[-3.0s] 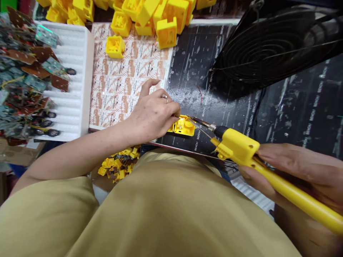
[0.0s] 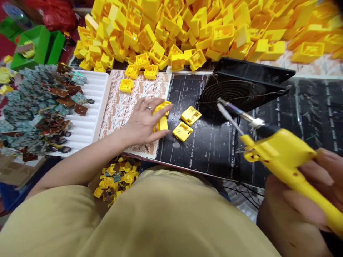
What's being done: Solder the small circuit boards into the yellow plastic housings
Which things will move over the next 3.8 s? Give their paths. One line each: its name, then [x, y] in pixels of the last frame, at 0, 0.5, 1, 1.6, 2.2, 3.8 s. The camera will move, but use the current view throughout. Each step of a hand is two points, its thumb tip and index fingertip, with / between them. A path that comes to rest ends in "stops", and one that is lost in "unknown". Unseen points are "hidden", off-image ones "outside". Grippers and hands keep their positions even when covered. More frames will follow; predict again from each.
yellow soldering gun: [207, 132] [186, 122] [203, 132] [213, 130] [214, 133] [199, 132]
yellow plastic housing: [183, 131] [183, 140] [183, 150] [196, 146] [195, 148] [194, 151]
yellow plastic housing: hidden hidden [169, 139] [170, 142] [167, 145] [180, 146]
yellow plastic housing: hidden hidden [147, 121] [152, 126] [146, 127] [163, 143]
yellow plastic housing: [161, 124] [167, 127] [164, 113] stops
left hand: [168, 133]/[171, 111] [168, 135]/[171, 117] [168, 146]/[172, 132] [173, 149]/[175, 133] [171, 153]/[168, 136] [95, 113]/[97, 98]

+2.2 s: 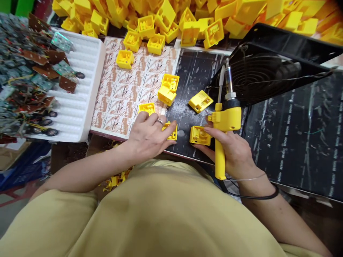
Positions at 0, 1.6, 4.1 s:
yellow soldering gun: [227, 119] [209, 118] hidden
yellow plastic housing: [170, 131] [184, 133] [184, 133]
yellow plastic housing: [146, 111] [165, 130] [165, 130]
left hand: [174, 140]/[172, 121] [84, 89]/[86, 71] [121, 141]/[125, 137]
right hand: [198, 144]/[204, 129] [191, 140]/[192, 121] unknown

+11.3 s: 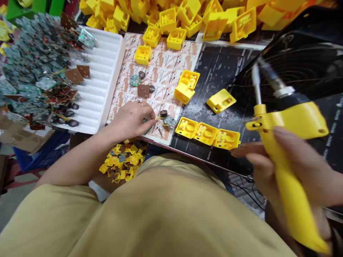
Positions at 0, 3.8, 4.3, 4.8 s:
left hand: [155, 121]/[152, 121] [189, 129]/[183, 131] [190, 129]/[183, 131] [189, 122]/[186, 123]

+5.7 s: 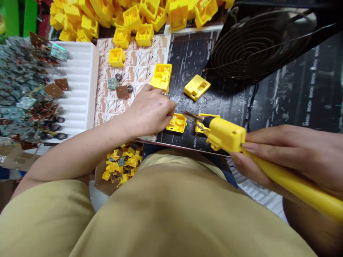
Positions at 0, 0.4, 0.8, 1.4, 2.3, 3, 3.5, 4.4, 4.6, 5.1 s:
yellow soldering gun: [227, 135] [236, 123] [245, 110] [230, 106] [216, 106] [183, 97] [186, 103] hidden hidden [217, 135]
yellow plastic housing: [207, 123] [207, 123] [207, 124] [205, 125] [194, 127] hidden hidden [195, 125] stops
yellow plastic housing: [160, 85] [160, 85] [160, 85] [163, 88] [176, 118] [173, 116] [174, 123] stops
brown-backed circuit board with speaker: [123, 92] [123, 92] [123, 92] [123, 92] [123, 92] hidden hidden [149, 125] hidden hidden
left hand: [166, 114]/[163, 118] [167, 112]/[163, 115] [163, 136]/[172, 125] [156, 90]/[166, 82] [161, 117]/[163, 99] unknown

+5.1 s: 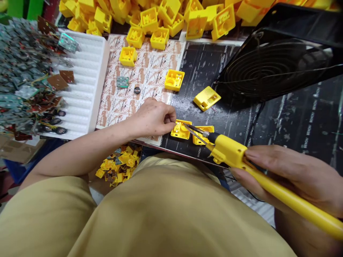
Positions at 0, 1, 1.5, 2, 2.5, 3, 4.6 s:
yellow soldering gun: [229, 151] [221, 157] [234, 154] [248, 130] [197, 110] [205, 109] hidden
left hand: [170, 124]/[171, 126] [170, 129]/[169, 131] [170, 129]/[170, 131] [170, 125]/[171, 125] [163, 131]/[163, 129] [168, 130]/[171, 128] [171, 123]/[169, 126]
right hand: [230, 164]/[242, 153] [224, 174]/[233, 171] [239, 174]/[246, 172] [224, 163]/[225, 141] [181, 138]/[181, 128] [185, 136]/[184, 125] unknown

